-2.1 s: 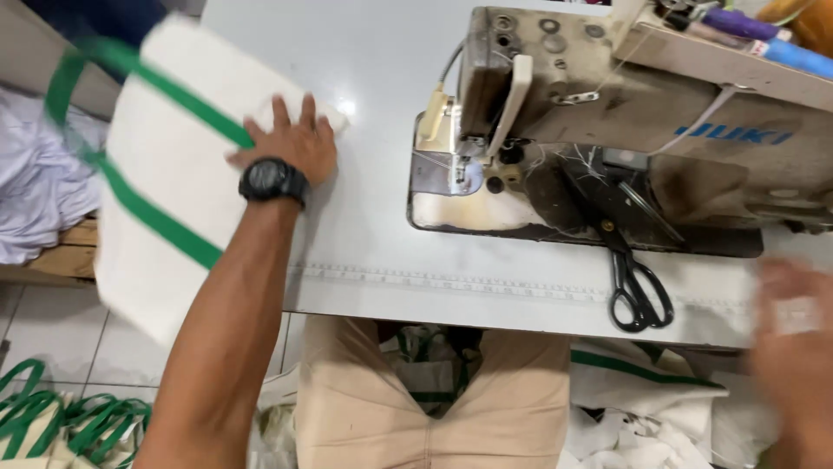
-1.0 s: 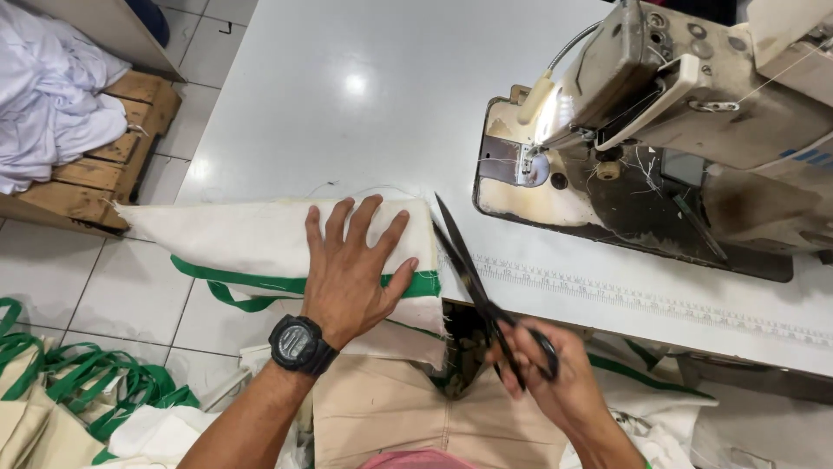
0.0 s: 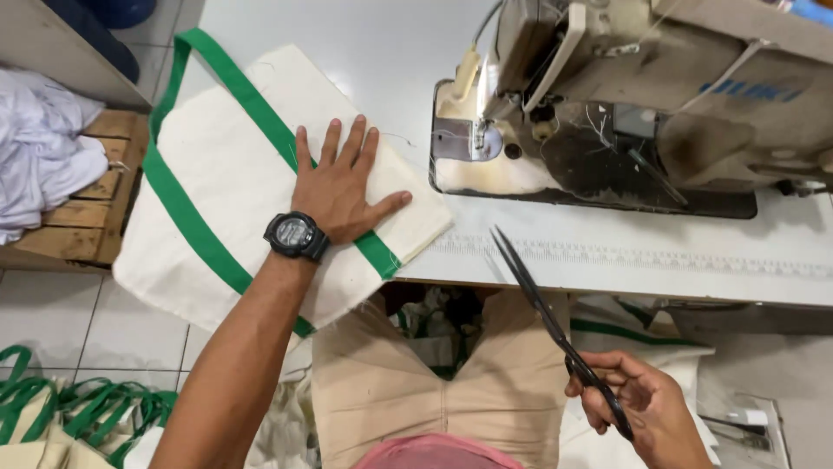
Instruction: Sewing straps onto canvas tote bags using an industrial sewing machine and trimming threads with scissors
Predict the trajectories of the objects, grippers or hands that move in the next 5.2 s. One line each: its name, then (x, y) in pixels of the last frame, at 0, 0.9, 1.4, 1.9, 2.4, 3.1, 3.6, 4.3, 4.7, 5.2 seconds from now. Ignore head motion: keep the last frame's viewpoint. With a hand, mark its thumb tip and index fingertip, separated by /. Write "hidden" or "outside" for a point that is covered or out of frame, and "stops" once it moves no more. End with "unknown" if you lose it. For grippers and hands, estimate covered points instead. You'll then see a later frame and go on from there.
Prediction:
white canvas tote bag with green straps: (267, 195) (273, 204) (280, 211) (288, 227) (297, 246) (295, 257) (300, 259) (269, 181) (292, 145) (276, 150)
black tailor's scissors: (558, 336) (517, 333) (499, 323) (482, 302) (473, 294) (462, 281) (463, 285) (626, 284) (652, 304) (639, 342)
left hand: (410, 196)/(375, 129) (427, 248)/(379, 163) (436, 275)/(389, 189) (446, 299)/(404, 212) (420, 251)/(379, 177) (425, 261)/(382, 183) (426, 264)/(383, 187) (367, 135)/(322, 73) (415, 213)/(440, 162) (383, 55)/(354, 20)
right hand: (584, 387)/(576, 364) (541, 378)/(533, 352) (526, 372)/(520, 351) (507, 347)/(500, 332) (481, 350)/(489, 329) (468, 320)/(474, 315) (476, 329)/(478, 322) (613, 328)/(639, 314) (635, 371)/(668, 338) (647, 443)/(658, 375)

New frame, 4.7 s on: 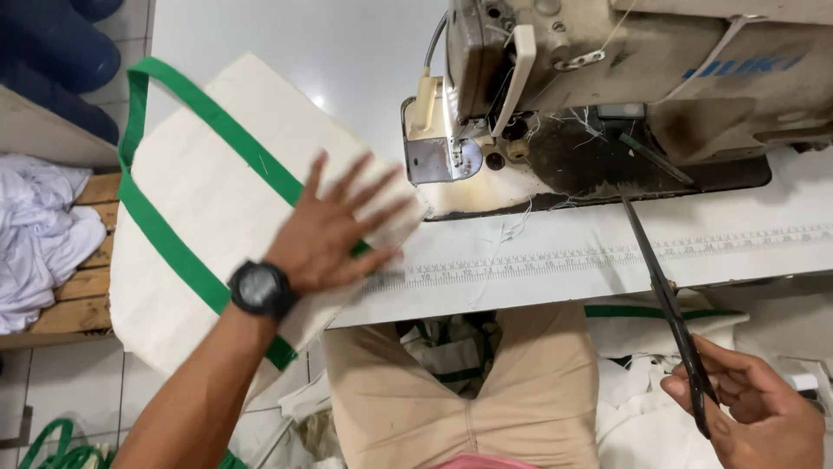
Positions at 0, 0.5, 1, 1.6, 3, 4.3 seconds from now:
white canvas tote bag with green straps: (254, 215) (244, 215) (250, 235) (279, 301) (302, 312) (328, 346)
black tailor's scissors: (669, 306) (662, 342) (602, 320) (543, 395) (485, 338) (449, 313)
left hand: (398, 257)/(415, 196) (332, 97)/(298, 62) (433, 287)/(395, 214) (408, 283)/(370, 236) (412, 305)/(352, 230) (408, 308)/(358, 239)
right hand: (662, 386)/(692, 343) (688, 453)/(689, 376) (621, 396)/(631, 348) (582, 454)/(558, 416) (504, 398)/(499, 360) (466, 368)/(471, 343)

